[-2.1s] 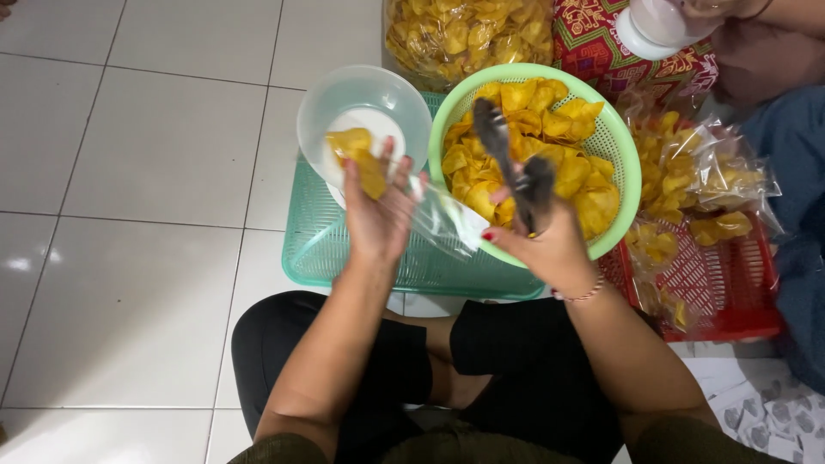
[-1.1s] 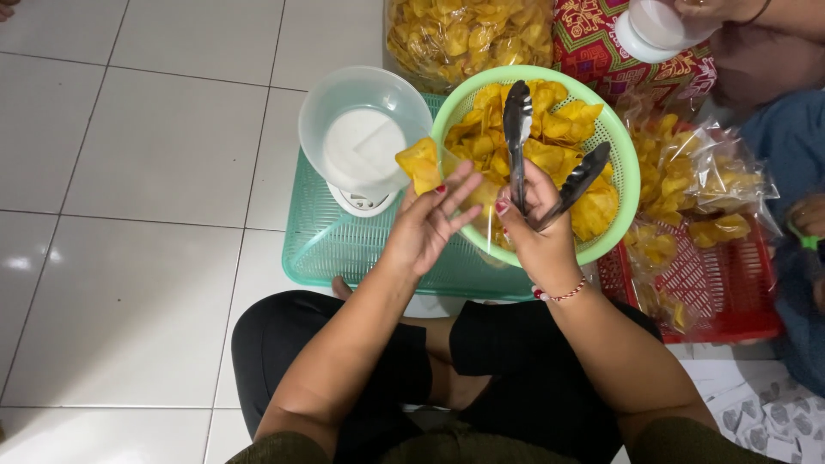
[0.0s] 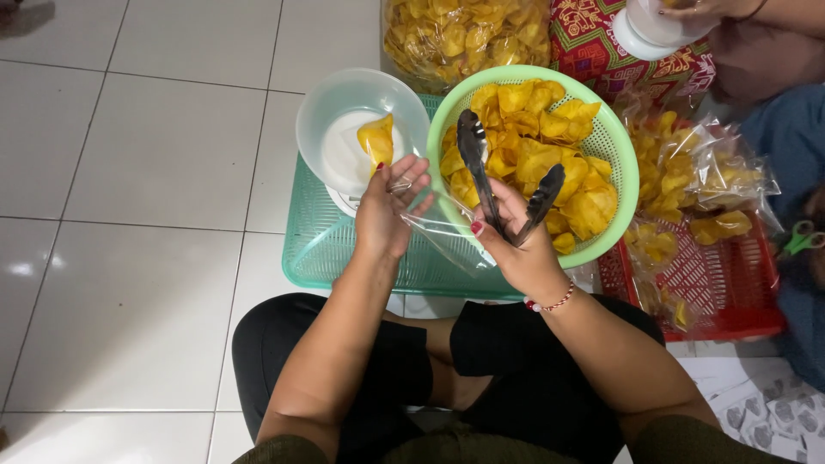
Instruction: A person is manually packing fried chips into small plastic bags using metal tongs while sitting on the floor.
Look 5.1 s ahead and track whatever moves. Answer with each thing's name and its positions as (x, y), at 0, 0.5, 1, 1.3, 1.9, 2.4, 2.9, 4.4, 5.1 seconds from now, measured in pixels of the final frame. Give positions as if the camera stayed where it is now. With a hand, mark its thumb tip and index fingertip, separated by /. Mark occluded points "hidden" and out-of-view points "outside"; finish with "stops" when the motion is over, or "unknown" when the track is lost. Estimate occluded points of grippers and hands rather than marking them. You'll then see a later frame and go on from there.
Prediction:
metal tongs: (505, 180) (505, 182) (464, 190) (470, 239) (472, 239) (494, 173) (531, 171) (520, 212) (598, 160)
small clear plastic bag of chips: (419, 196) (412, 196) (404, 213) (408, 212) (414, 217) (403, 213) (399, 212) (412, 194) (400, 195)
small oval yellow chip: hidden hidden hidden hidden hidden hidden hidden (462, 201) (388, 194)
left hand: (381, 168)/(410, 157) (377, 165)/(403, 148) (320, 160)/(344, 139) (337, 162)/(349, 146) (336, 161)/(347, 149) (314, 165)/(335, 153) (303, 161)/(335, 150) (321, 162)/(341, 160) (301, 167)/(325, 166)
right hand: (474, 228)/(481, 178) (475, 229)/(480, 179) (468, 246)/(473, 189) (474, 224)/(473, 189) (480, 220)/(475, 189) (492, 221)/(503, 172) (535, 198)/(556, 163) (546, 225)/(545, 202) (602, 182)/(617, 153)

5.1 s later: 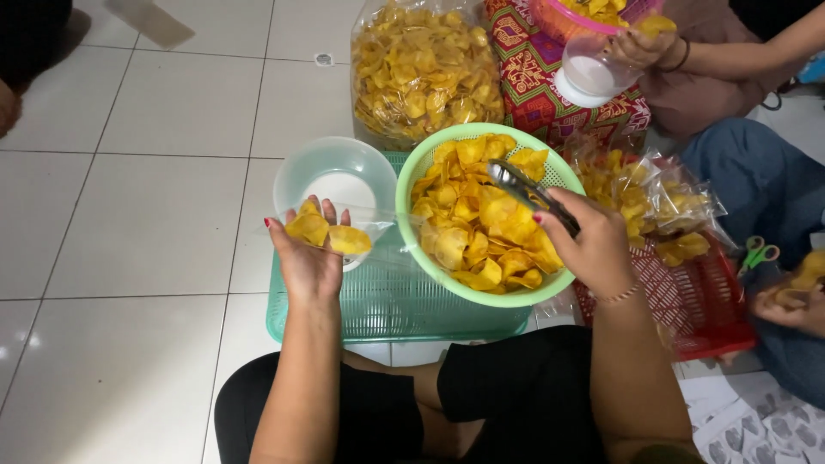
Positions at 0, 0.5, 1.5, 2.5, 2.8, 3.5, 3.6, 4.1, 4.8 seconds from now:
metal tongs: (531, 196) (513, 179) (510, 192) (509, 213) (510, 229) (466, 227) (463, 224) (495, 224) (493, 221)
left hand: (262, 223)/(288, 219) (260, 225)/(288, 220) (258, 222)/(286, 213) (259, 223)/(287, 209) (261, 220)/(290, 206) (253, 219)/(283, 206) (252, 221)/(281, 205) stops
right hand: (537, 215)/(547, 189) (523, 192)/(528, 183) (523, 208)/(527, 189) (522, 225)/(517, 216) (527, 241)/(527, 234) (475, 251)/(495, 228) (472, 249)/(492, 229) (508, 240)/(516, 240) (505, 243)/(518, 236)

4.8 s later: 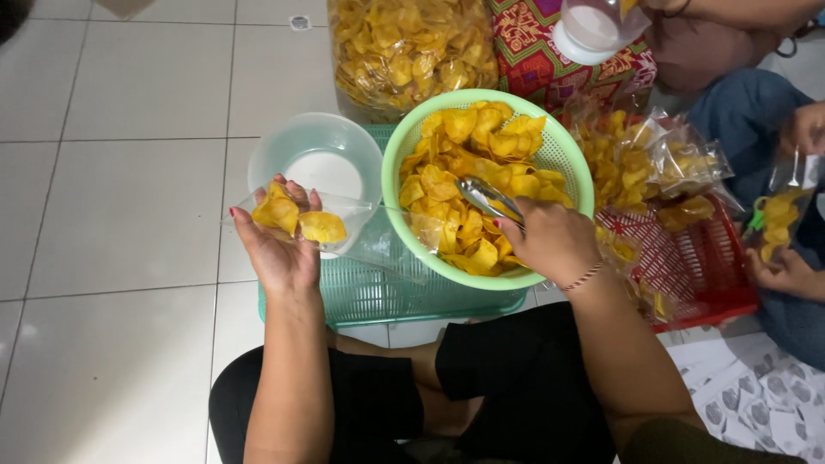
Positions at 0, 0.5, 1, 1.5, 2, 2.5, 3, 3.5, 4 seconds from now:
metal tongs: (491, 201) (477, 199) (499, 196) (490, 202) (518, 226) (450, 244) (436, 245) (426, 246) (414, 251)
small clear plastic bag of chips: (335, 228) (339, 228) (334, 227) (339, 223) (336, 216) (355, 226) (359, 231) (358, 232) (355, 225)
small oval yellow chip: (322, 227) (323, 228) (320, 225) (324, 222) (318, 217) (348, 225) (336, 221) (329, 226) (330, 212)
large round yellow chip: hidden hidden hidden hidden (443, 212) (384, 231) (371, 236) (364, 234) (358, 225)
left hand: (227, 210)/(258, 191) (231, 211)/(262, 194) (223, 209)/(257, 192) (227, 210)/(253, 189) (220, 210)/(238, 188) (263, 205)/(264, 181) (322, 213)/(275, 182) (327, 222)/(291, 181) (349, 216)/(358, 193)
right hand: (504, 224)/(518, 216) (494, 223)/(507, 205) (516, 218)/(524, 200) (507, 218)/(510, 211) (541, 248)/(523, 226) (471, 258)/(456, 235) (455, 257)/(442, 236) (446, 261)/(432, 242) (431, 268)/(429, 244)

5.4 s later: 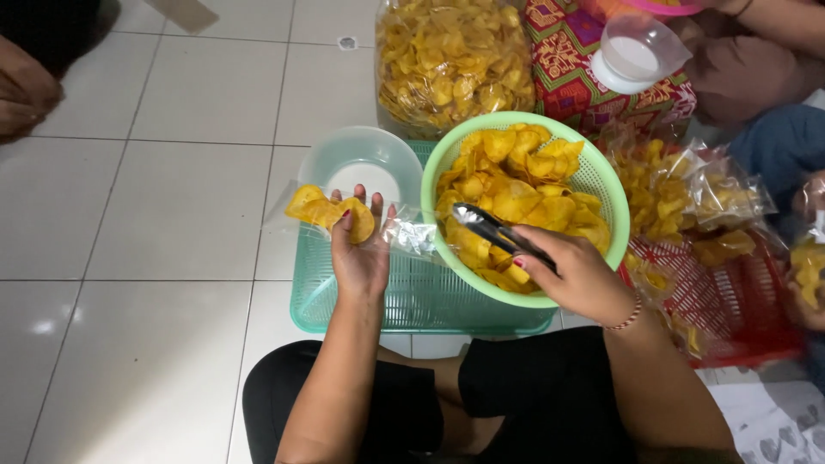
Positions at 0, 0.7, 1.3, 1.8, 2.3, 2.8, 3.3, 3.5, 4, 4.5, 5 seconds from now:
metal tongs: (500, 235) (507, 239) (493, 258) (443, 255) (448, 256) (500, 208) (474, 209) (517, 166) (550, 149) (533, 154) (534, 162)
small clear plastic bag of chips: (369, 223) (376, 222) (374, 223) (391, 228) (393, 226) (389, 226) (398, 235) (382, 233) (373, 234) (371, 232) (364, 230)
large round yellow chip: (356, 220) (361, 217) (361, 218) (381, 221) (381, 219) (364, 217) (373, 223) (356, 223) (342, 222) (343, 223) (335, 222)
left hand: (347, 212)/(336, 191) (339, 206)/(347, 190) (324, 207)/(350, 187) (346, 211)/(372, 189) (367, 209)/(378, 188) (355, 208)/(364, 187) (336, 204)/(357, 184) (312, 206)/(339, 185) (296, 209)/(325, 188) (298, 208)/(325, 189) (291, 208)/(316, 189)
right hand: (522, 261)/(510, 230) (534, 263)/(516, 236) (518, 275)/(503, 253) (470, 275)/(464, 250) (476, 274)/(470, 251) (510, 251)/(506, 209) (475, 251)/(486, 244) (528, 204)/(525, 189) (573, 168)/(575, 187) (554, 167)/(561, 172) (561, 174)/(563, 185)

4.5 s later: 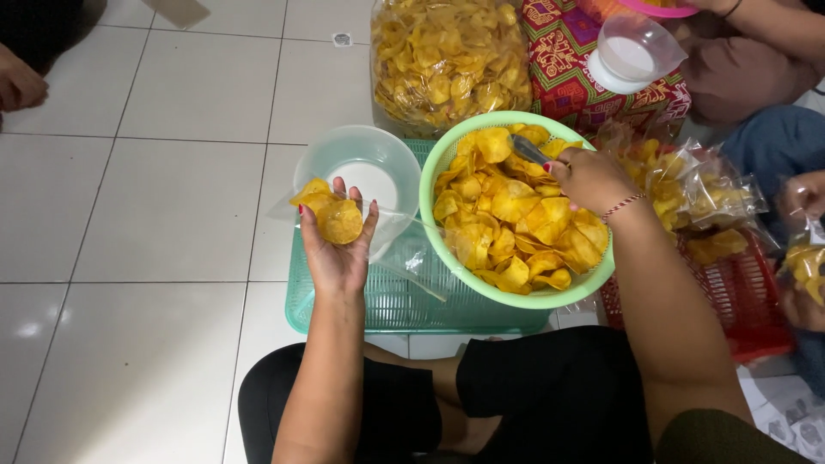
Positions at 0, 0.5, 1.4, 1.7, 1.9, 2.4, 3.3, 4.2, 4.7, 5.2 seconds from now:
metal tongs: (531, 152) (533, 161) (520, 238) (492, 246) (457, 247) (457, 244) (439, 237) (464, 246) (478, 208) (458, 236)
small clear plastic bag of chips: (369, 231) (362, 229) (348, 221) (357, 225) (373, 227) (371, 224) (381, 225) (361, 217) (391, 224) (384, 225)
round yellow chip: (494, 144) (486, 152) (462, 234) (433, 236) (399, 234) (398, 228) (377, 220) (355, 210) (380, 213) (373, 214)
left hand: (294, 206)/(322, 186) (287, 206)/(313, 187) (284, 208)/(305, 182) (284, 214)/(307, 185) (314, 207)/(322, 185) (330, 212)/(319, 182) (363, 216)/(341, 187) (344, 209)/(331, 184) (360, 209)/(361, 187) (318, 205)/(346, 183)
right hand: (553, 166)/(559, 171) (560, 172)/(561, 184) (568, 255)/(546, 250) (529, 259)/(516, 248) (485, 263)/(475, 249) (476, 264)/(477, 243) (459, 263)/(468, 238) (489, 264)/(483, 250) (475, 263)/(479, 239) (460, 281)/(460, 270)

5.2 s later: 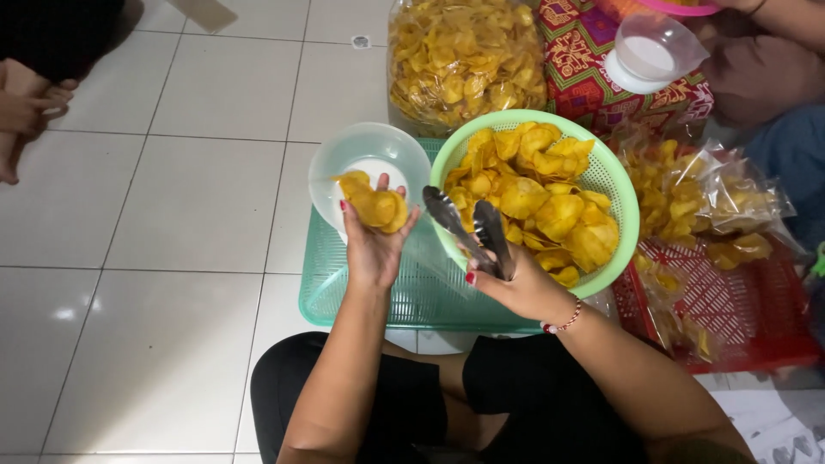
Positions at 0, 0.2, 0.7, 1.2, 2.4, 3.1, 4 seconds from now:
metal tongs: (472, 233) (497, 220) (536, 193) (579, 190) (603, 189) (693, 260) (760, 260)
small clear plastic bag of chips: (400, 222) (393, 221) (397, 203) (389, 202) (389, 206) (649, 249) (654, 264)
left hand: (337, 200)/(365, 181) (336, 195)/(368, 179) (382, 190)/(389, 173) (363, 191)/(337, 163) (393, 243)/(397, 216) (692, 263)/(693, 254) (551, 269)/(564, 265)
right hand: (472, 278)/(473, 266) (485, 266)/(482, 239) (515, 237)/(506, 201) (549, 223)/(542, 192) (577, 206)/(561, 186) (620, 289)/(637, 242) (720, 282)/(747, 265)

